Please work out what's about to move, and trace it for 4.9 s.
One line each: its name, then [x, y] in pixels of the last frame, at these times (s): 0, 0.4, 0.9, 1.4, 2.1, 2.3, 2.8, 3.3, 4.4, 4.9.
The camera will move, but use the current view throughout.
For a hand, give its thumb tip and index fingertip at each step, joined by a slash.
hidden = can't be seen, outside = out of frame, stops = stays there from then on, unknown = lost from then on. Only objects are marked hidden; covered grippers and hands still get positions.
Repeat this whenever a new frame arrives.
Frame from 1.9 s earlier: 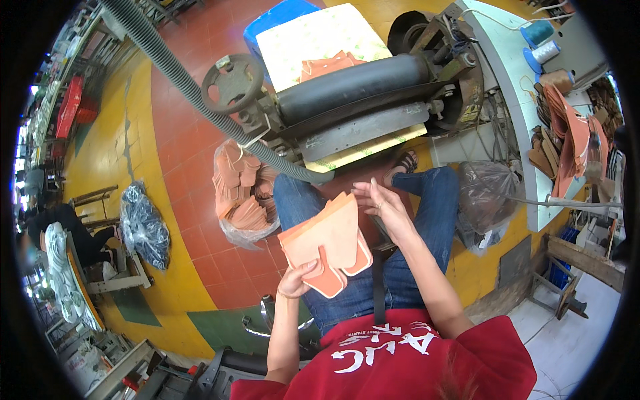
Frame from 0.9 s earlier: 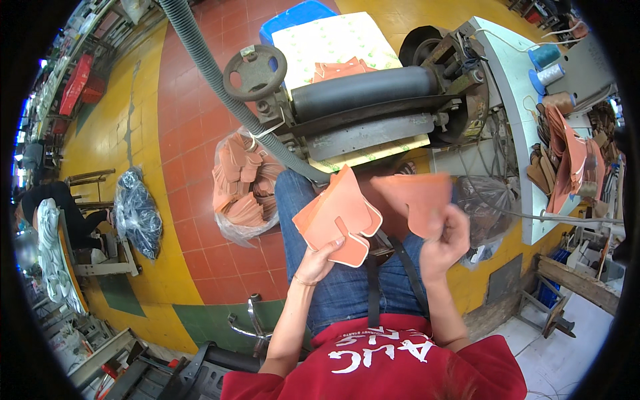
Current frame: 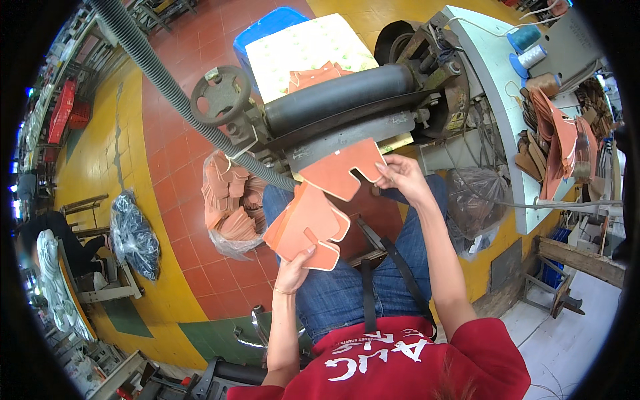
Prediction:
stack of salmon leather pieces: [307, 226] [307, 232] [329, 228] [331, 225] [308, 236] [307, 234] [324, 230] [327, 227] [325, 230] [332, 228]
notched salmon leather piece: [343, 167] [317, 78] [317, 78] [317, 78] [317, 78] [317, 78] hidden hidden hidden hidden
notched salmon leather piece: hidden hidden hidden [386, 191] [343, 210] [329, 179] [315, 77] stops
left hand: [311, 249]/[304, 228] [311, 259]/[303, 236] [334, 261]/[329, 230] [337, 257]/[332, 229] [321, 258]/[316, 229] [313, 258]/[307, 233] [325, 262]/[321, 233] [314, 243]/[324, 223] [321, 275]/[331, 235] [340, 262]/[333, 233]
right hand: [379, 166]/[376, 164] [403, 172]/[404, 161] [352, 220]/[364, 197] [394, 222]/[403, 216] [379, 197]/[380, 194] [364, 163]/[366, 162] [376, 202]/[375, 192] [351, 235]/[366, 212] [364, 234]/[357, 212] [373, 231]/[364, 222]

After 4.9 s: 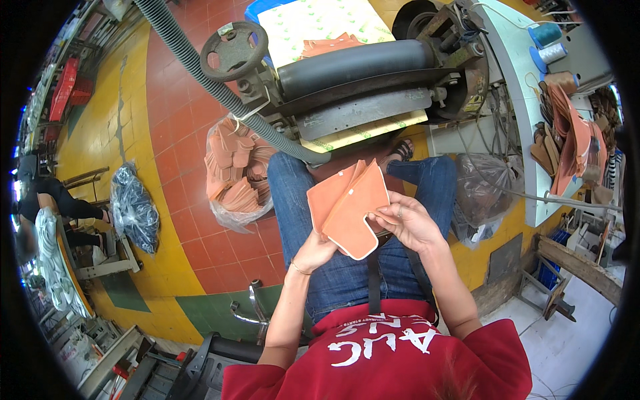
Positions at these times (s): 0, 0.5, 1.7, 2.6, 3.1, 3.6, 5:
stack of salmon leather pieces: [340, 202] [284, 220] [325, 209] [332, 197] [326, 186] [309, 195] [332, 192]
notched salmon leather piece: [357, 212] [437, 166] [336, 27] stops
notched salmon leather piece: hidden hidden hidden [347, 206] [350, 193] [358, 163] hidden
left hand: [346, 237]/[341, 207] [281, 243]/[283, 227] [317, 237]/[319, 216] [319, 211]/[332, 194] [318, 208]/[331, 193] [305, 208]/[316, 188] [324, 214]/[333, 194]
right hand: [383, 207]/[374, 197] [441, 174]/[439, 173] [378, 186]/[370, 176] [377, 194]/[376, 185] [345, 244]/[354, 227] [395, 154]/[394, 152] [360, 201]/[379, 177]

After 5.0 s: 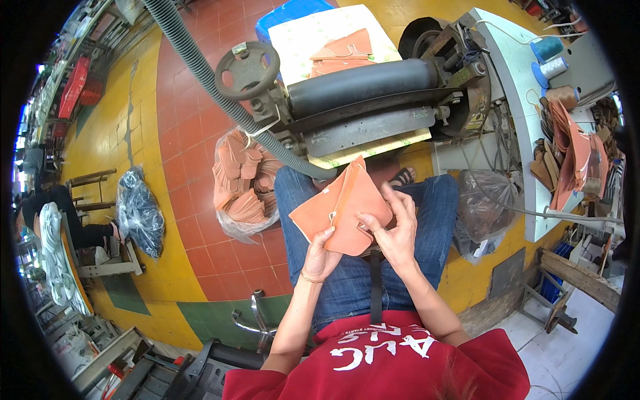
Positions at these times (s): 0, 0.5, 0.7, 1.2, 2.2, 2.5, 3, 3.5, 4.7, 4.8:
stack of salmon leather pieces: [337, 207] [330, 202] [329, 194] [316, 210] [331, 205] [333, 205] [339, 211] [353, 224] [332, 236] [331, 236]
notched salmon leather piece: [357, 210] [379, 216] [358, 203] [358, 183] hidden hidden hidden hidden hidden hidden
left hand: [329, 228]/[338, 209] [317, 219]/[335, 203] [319, 215]/[336, 198] [306, 219]/[320, 203] [320, 225]/[330, 206] [323, 222]/[331, 206] [325, 228]/[340, 213] [302, 220]/[347, 211] [325, 245]/[323, 231] [322, 245]/[321, 232]
right hand: [364, 217]/[382, 194] [389, 235]/[400, 233] [355, 253]/[360, 233] [393, 170]/[390, 166] [371, 208]/[378, 196] [379, 211]/[380, 197] [352, 244]/[356, 223] [368, 269]/[356, 248] [390, 160]/[388, 158] [393, 153]/[391, 151]

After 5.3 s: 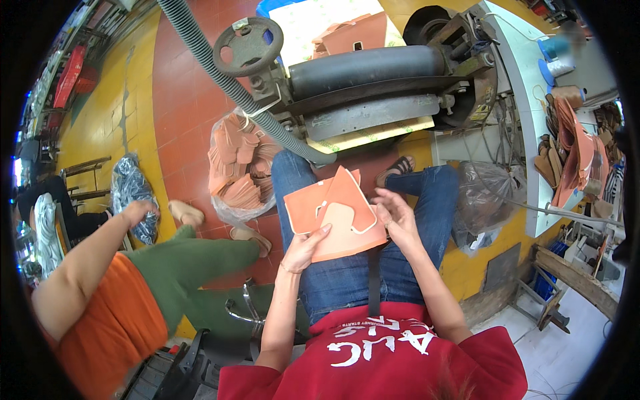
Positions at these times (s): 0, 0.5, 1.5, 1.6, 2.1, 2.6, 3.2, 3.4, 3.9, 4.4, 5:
stack of salmon leather pieces: [334, 215] [347, 216] [335, 211] [336, 208] [347, 197] [352, 180] [305, 189] [300, 198] [341, 198] [332, 200] [323, 203]
notched salmon leather piece: [356, 35] [356, 35] [341, 17] [346, 32] [346, 32] [346, 32] [346, 32] [346, 32] hidden hidden hidden
notched salmon leather piece: hidden hidden hidden hidden [360, 230] [383, 238] [376, 159] [373, 117] [368, 32] [368, 32] [350, 24]
left hand: [327, 227]/[331, 219] [339, 223]/[339, 209] [327, 219]/[328, 206] [327, 217]/[330, 205] [339, 202]/[343, 187] [340, 202]/[347, 189] [297, 201]/[295, 186] [290, 213]/[290, 198] [331, 212]/[332, 197] [323, 213]/[322, 198] [318, 212]/[318, 202]
right hand: [377, 204]/[378, 190] [372, 201]/[381, 186] [371, 12]/[379, 0] [378, 36]/[386, 29] [373, 211]/[382, 195] [381, 252]/[387, 241] [397, 161]/[393, 164] [400, 117]/[396, 117] [390, 199]/[379, 191] [403, 112]/[408, 91] [354, 20]/[355, 11]

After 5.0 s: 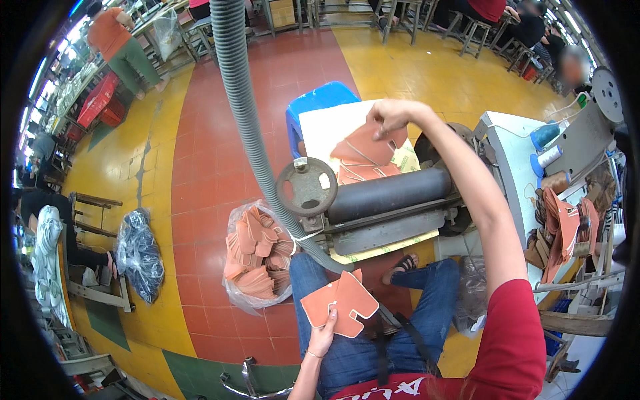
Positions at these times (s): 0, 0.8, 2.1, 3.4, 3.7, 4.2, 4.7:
stack of salmon leather pieces: [339, 303] [358, 299] [372, 284] hidden hidden hidden hidden
left hand: [335, 311]/[334, 302] [349, 309]/[350, 298] [358, 303]/[364, 295] [347, 298]/[349, 294] [359, 326]/[359, 320] [297, 342]/[294, 334] [187, 371]/[187, 369]
right hand: [377, 140]/[377, 130] [386, 302]/[393, 291] [396, 280]/[392, 278] [391, 307]/[388, 300] [406, 325]/[401, 315] [302, 348]/[299, 333] [171, 343]/[172, 329]

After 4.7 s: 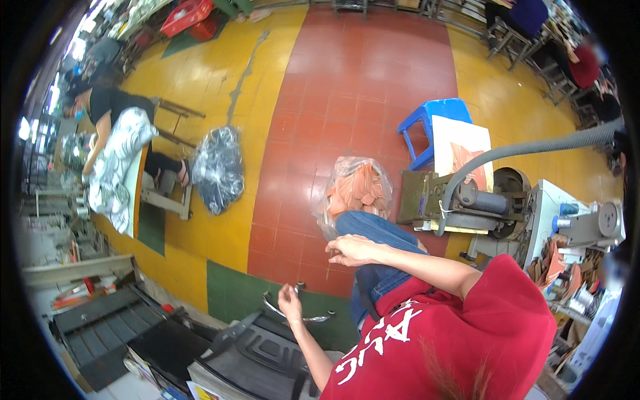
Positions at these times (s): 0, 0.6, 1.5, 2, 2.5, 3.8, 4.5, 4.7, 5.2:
pile of salmon leather pieces: [468, 166] [468, 166] [468, 166] [472, 169] [467, 151] [479, 138] stops
left hand: [292, 287]/[288, 284] [288, 209]/[290, 210] [429, 71]/[430, 75] [476, 162]/[481, 166] [458, 145]/[465, 144] [455, 124]/[454, 125] [457, 123]/[463, 128] [455, 116]/[460, 121] [478, 116]/[475, 120]
right hand: [333, 261]/[331, 250] [346, 117]/[342, 119] [438, 164]/[432, 170] [453, 172]/[443, 179] [448, 149]/[440, 154] [443, 147]/[444, 154] [459, 129]/[459, 129] [455, 131]/[454, 129] [453, 137]/[461, 147]

